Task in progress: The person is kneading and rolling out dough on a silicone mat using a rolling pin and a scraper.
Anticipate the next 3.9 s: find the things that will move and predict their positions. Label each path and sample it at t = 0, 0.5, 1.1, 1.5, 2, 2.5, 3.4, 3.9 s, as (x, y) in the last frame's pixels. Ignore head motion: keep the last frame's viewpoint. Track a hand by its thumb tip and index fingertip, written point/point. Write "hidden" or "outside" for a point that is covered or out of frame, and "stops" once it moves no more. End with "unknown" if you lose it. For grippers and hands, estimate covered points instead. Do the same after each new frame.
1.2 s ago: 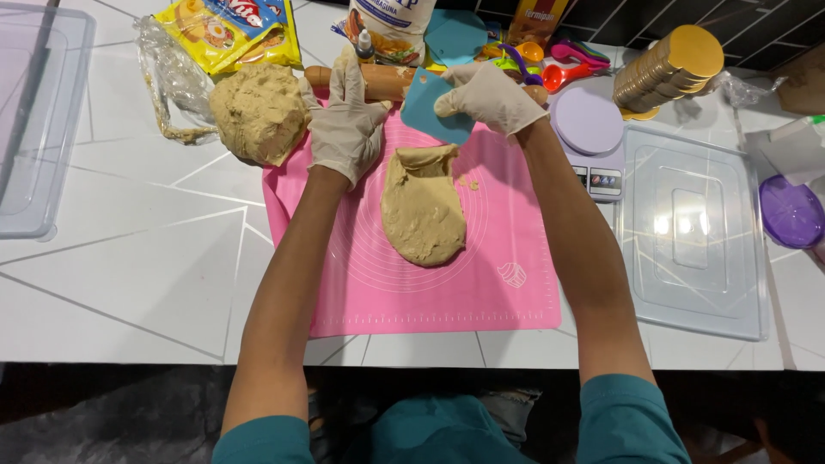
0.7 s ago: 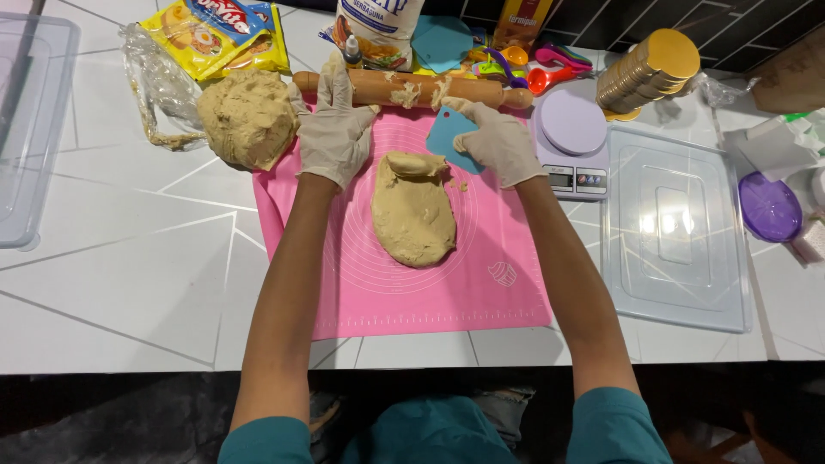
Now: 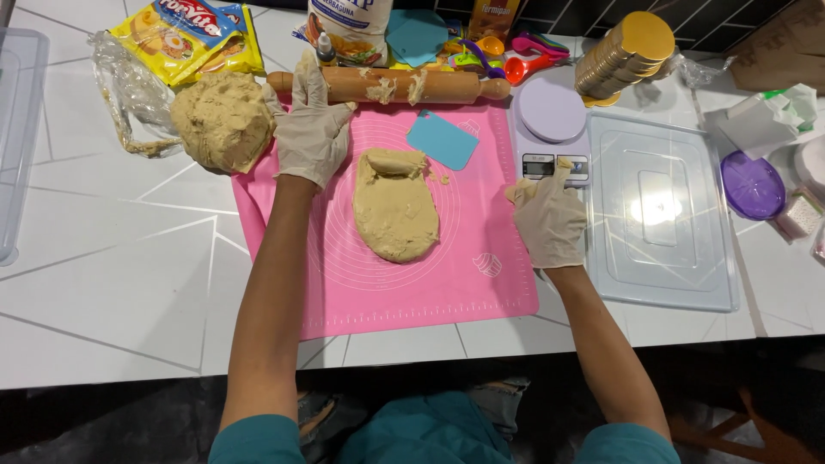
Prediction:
left hand: (352, 113)/(352, 102) (355, 112)/(319, 64) (355, 113)/(352, 114) (353, 115)/(350, 113) (352, 114)/(341, 100) (350, 113)/(349, 113) (351, 115)/(346, 125) (352, 120)/(351, 112)
right hand: (529, 185)/(566, 163) (571, 151)/(574, 160) (534, 106)/(479, 137) (529, 136)/(427, 93) (498, 154)/(448, 141) (479, 136)/(426, 93) (395, 140)/(391, 153) (383, 139)/(387, 131)

